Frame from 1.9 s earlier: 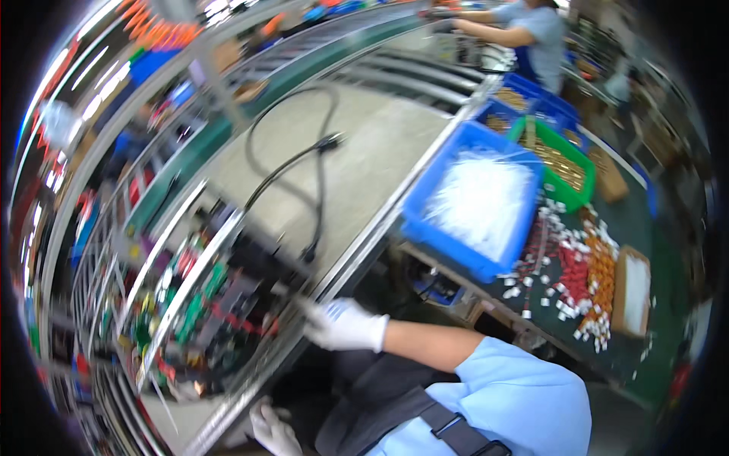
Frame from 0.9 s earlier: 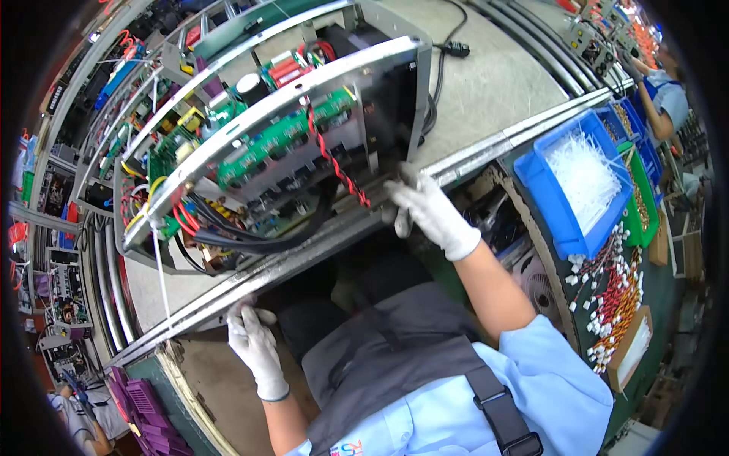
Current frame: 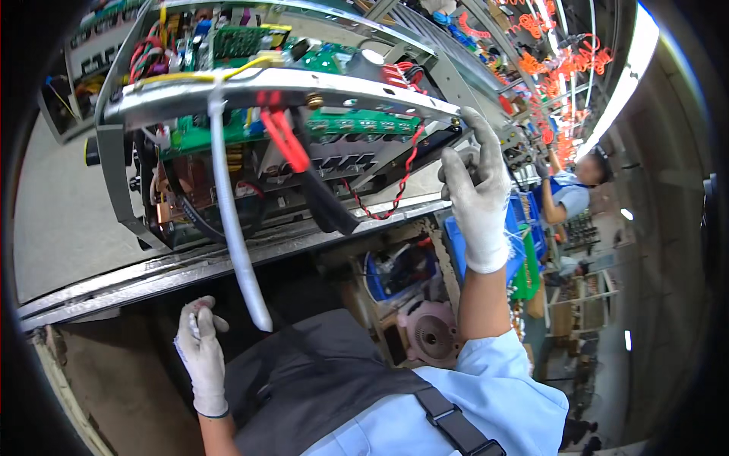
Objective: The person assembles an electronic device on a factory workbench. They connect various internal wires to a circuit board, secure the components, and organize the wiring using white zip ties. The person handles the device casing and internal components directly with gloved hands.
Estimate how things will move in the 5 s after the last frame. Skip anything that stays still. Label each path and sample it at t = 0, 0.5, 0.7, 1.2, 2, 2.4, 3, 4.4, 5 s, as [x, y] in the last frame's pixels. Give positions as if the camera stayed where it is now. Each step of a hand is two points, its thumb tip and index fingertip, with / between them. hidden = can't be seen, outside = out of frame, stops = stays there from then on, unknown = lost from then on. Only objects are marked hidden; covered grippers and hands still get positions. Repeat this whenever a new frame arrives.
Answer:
black-sleeved red cable bundle: [322, 203] [322, 203] [322, 203] [322, 203] [322, 203] [322, 203] [244, 198] [164, 172] [151, 195]
bunch of white zip ties: [194, 326] [179, 323] [181, 327] [211, 337] [281, 352] [291, 362] [202, 269] [241, 290] [235, 284]
white zip tie: hidden hidden hidden hidden [326, 328] [305, 338] [226, 180] [232, 238] [225, 227]
left hand: [203, 306]/[210, 303] [188, 304]/[197, 302] [189, 310]/[197, 307] [242, 329]/[245, 318] [287, 341]/[285, 313] [301, 351]/[297, 334] [233, 217]/[230, 205] [243, 230]/[234, 215] [234, 236]/[233, 211]
right hand: [447, 157]/[465, 114] [438, 170]/[477, 113] [417, 181]/[468, 123] [362, 261]/[368, 211] [355, 312]/[344, 304] [313, 329]/[304, 322] [292, 242]/[296, 212] [233, 246]/[228, 206] [233, 248]/[227, 208]

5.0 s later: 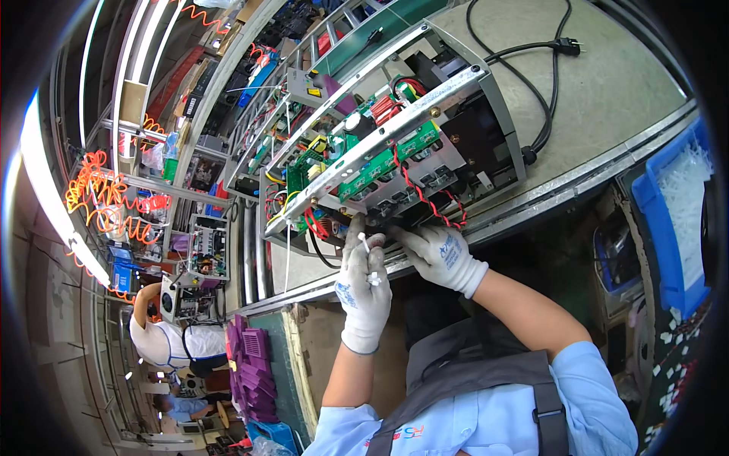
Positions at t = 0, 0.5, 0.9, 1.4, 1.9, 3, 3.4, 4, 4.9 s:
red and black twisted wire: [420, 196] [420, 196] [420, 196] [420, 196] [420, 196] [420, 196] [420, 196] [405, 184] [384, 168]
black-sleeved red cable bundle: [339, 231] [345, 216] [344, 220] [331, 222] [337, 213] [334, 223] [362, 218] [311, 262] [311, 262]
bunch of white zip ties: [374, 278] [371, 262] [378, 260] [364, 262] [350, 272] [367, 265] [377, 268] [365, 223] [393, 211]
white zip tie: [366, 246] [362, 233] [370, 238] [351, 233] [334, 242] [360, 235] [366, 244] [347, 196] [400, 205]
left hand: [373, 250]/[370, 236] [372, 241]/[371, 228] [375, 242]/[367, 222] [357, 239]/[344, 218] [349, 242]/[340, 224] [365, 245]/[365, 230] [384, 253]/[386, 243] [383, 209]/[389, 199] [419, 205]/[426, 177]
right hand: [411, 251]/[393, 227] [412, 243]/[394, 217] [411, 240]/[394, 217] [411, 243]/[393, 218] [411, 239]/[394, 217] [408, 245]/[391, 220] [407, 239]/[406, 221] [417, 137]/[371, 106] [399, 138]/[380, 106]

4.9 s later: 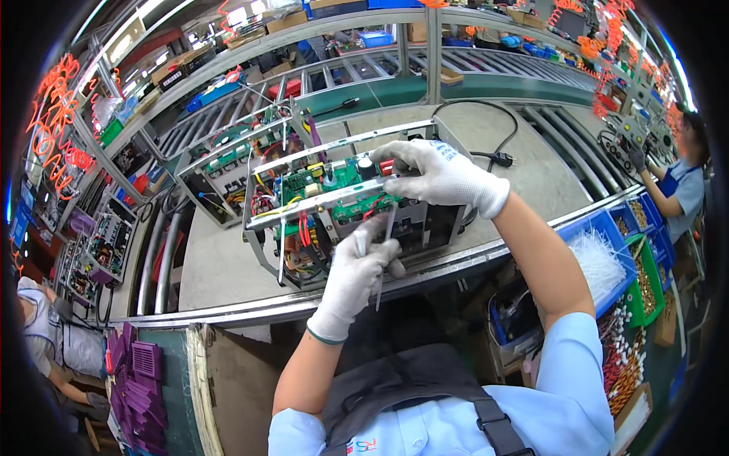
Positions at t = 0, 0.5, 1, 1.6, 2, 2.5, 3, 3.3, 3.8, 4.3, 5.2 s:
red and black twisted wire: [374, 206] hidden hidden hidden hidden [337, 214] [343, 214] [342, 231] [341, 241] stops
bunch of white zip ties: [361, 244] [351, 219] [367, 237] [363, 238] [340, 225] [354, 288] [357, 279] [345, 296] [321, 331] [369, 331] [327, 336]
white zip tie: [387, 234] [392, 249] [375, 210] [382, 208] [382, 206] [383, 204] [385, 203] [383, 224] stops
left hand: [388, 241]/[391, 225] [381, 205]/[391, 200] [382, 214]/[375, 203] [386, 221]/[381, 211] [363, 211]/[349, 205] [357, 271]/[325, 236] [359, 266]/[334, 232] [359, 279]/[356, 258] [342, 311]/[347, 298] [374, 332]/[385, 313] [333, 318]/[335, 301]
right hand: [390, 189]/[379, 163] [383, 175]/[379, 168] [391, 202]/[384, 191] [392, 208]/[387, 199] [386, 228]/[384, 218] [392, 227]/[386, 227] [388, 224]/[385, 228] [394, 256]/[387, 260] [381, 274]/[376, 248] [372, 336]/[362, 325] [356, 293]/[350, 286]

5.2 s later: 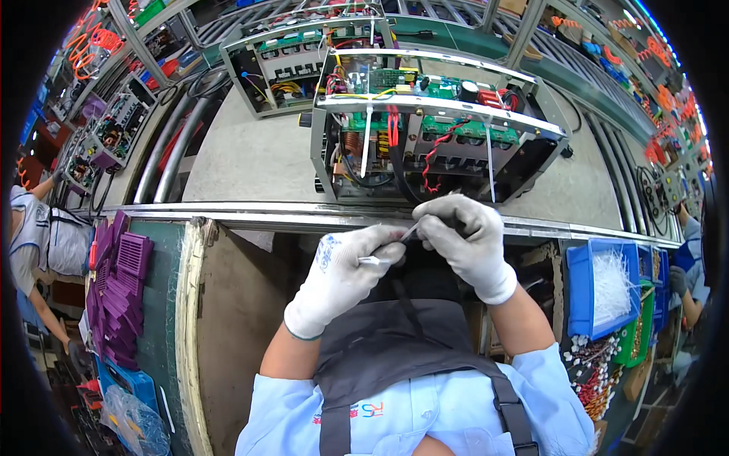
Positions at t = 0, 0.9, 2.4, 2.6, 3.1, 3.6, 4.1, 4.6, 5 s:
red and black twisted wire: [428, 160] [425, 150] [435, 158] [435, 158] [421, 151] [427, 133] stops
black-sleeved red cable bundle: [401, 180] [398, 171] [413, 172] [413, 172] [413, 172] [413, 172] [423, 167] [427, 190] [420, 189]
bunch of white zip ties: [371, 261] [355, 168] [369, 165] [371, 175] [366, 159] [372, 157] [385, 172] [402, 162] [386, 152]
white zip tie: [410, 231] [374, 128] [389, 140] [394, 137] [405, 131] [416, 125] [402, 124] [410, 130] [410, 129]
left hand: [387, 242]/[393, 223] [377, 154]/[377, 152] [391, 145]/[384, 144] [389, 157]/[383, 156] [379, 150]/[373, 149] [382, 150]/[375, 148] [387, 154]/[386, 140] [401, 153]/[405, 148] [404, 159]/[398, 153]
right hand: [426, 221]/[422, 211] [393, 196]/[403, 164] [419, 94]/[418, 91] [411, 102]/[419, 96] [457, 160]/[448, 134] [433, 133]/[430, 137] [438, 142]/[439, 138] [426, 152]/[427, 144] [433, 152]/[430, 145]

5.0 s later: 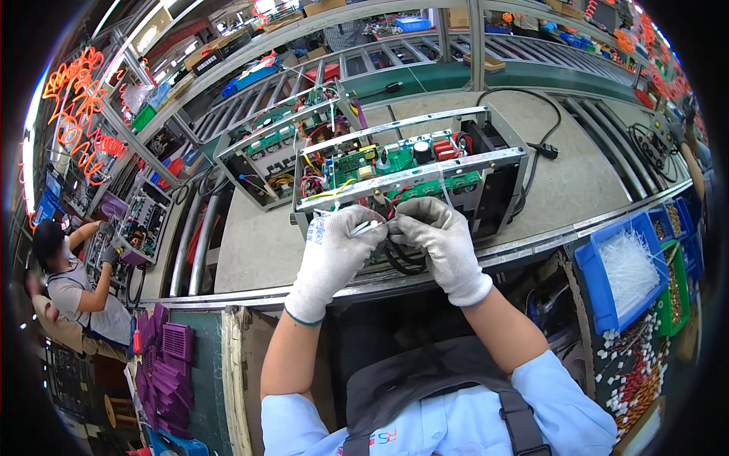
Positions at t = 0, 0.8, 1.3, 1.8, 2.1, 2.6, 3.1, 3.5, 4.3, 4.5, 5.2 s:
red and black twisted wire: [394, 202] [391, 203] [390, 202] [393, 202] [397, 204] [390, 204] [387, 205] [383, 214] stops
black-sleeved red cable bundle: [394, 256] [395, 257] [397, 259] [390, 241] [390, 238] [394, 235] [385, 229] [382, 243] stops
bunch of white zip ties: [364, 229] [361, 236] [361, 236] [377, 269] [368, 258] [400, 267] [390, 274] [403, 323] [376, 286] [394, 257] [398, 258]
white zip tie: [380, 202] [380, 206] [381, 201] [386, 232] [386, 232] [386, 220] [377, 225] [376, 240] stops
white zip tie: hidden hidden hidden hidden hidden hidden hidden hidden [432, 277] [419, 276] [407, 286]
left hand: [380, 231]/[376, 226] [382, 235]/[376, 227] [379, 229]/[373, 222] [387, 252]/[379, 238] [377, 240]/[370, 230] [387, 245]/[385, 235] [388, 249]/[387, 242] [397, 319]/[403, 306] [362, 275]/[359, 260] [374, 249]/[372, 236] [379, 253]/[370, 228]
right hand: [402, 219]/[399, 212] [395, 227]/[391, 220] [392, 233]/[388, 223] [401, 275]/[406, 247] [388, 250]/[401, 232] [385, 247]/[396, 241] [379, 243]/[394, 233] [402, 325]/[398, 308] [470, 240]/[462, 242] [439, 255]/[436, 254] [407, 269]/[412, 268]

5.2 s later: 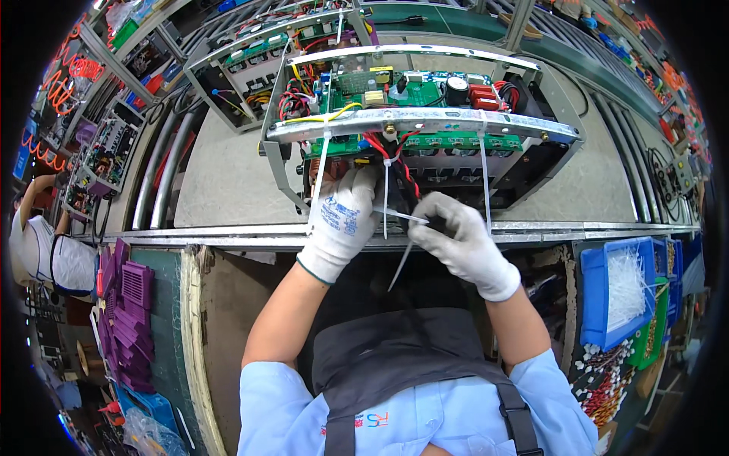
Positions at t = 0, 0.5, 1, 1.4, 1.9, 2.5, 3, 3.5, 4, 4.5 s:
bunch of white zip ties: [396, 213] [368, 276] [405, 214] [402, 204] [390, 205] [417, 298] [378, 257] [351, 209] [356, 209] hidden
white zip tie: [407, 253] [424, 256] [411, 225] [390, 244] [396, 237] [467, 274] [459, 204] [456, 178] [440, 176] hidden
left hand: [374, 201]/[369, 170] [355, 240]/[349, 227] [392, 198]/[381, 177] [377, 195]/[369, 172] [363, 194]/[360, 174] [420, 285]/[418, 274] [377, 231]/[382, 226] [374, 208]/[379, 197] [376, 205]/[384, 198] [398, 272]/[390, 236]
right hand: [410, 232]/[416, 232] [449, 198]/[445, 196] [424, 204]/[427, 199] [411, 194]/[412, 193] [442, 199]/[434, 196] [430, 277]/[422, 265] [456, 203]/[456, 186] [431, 181]/[432, 176] [431, 179]/[434, 170] [423, 278]/[424, 267]

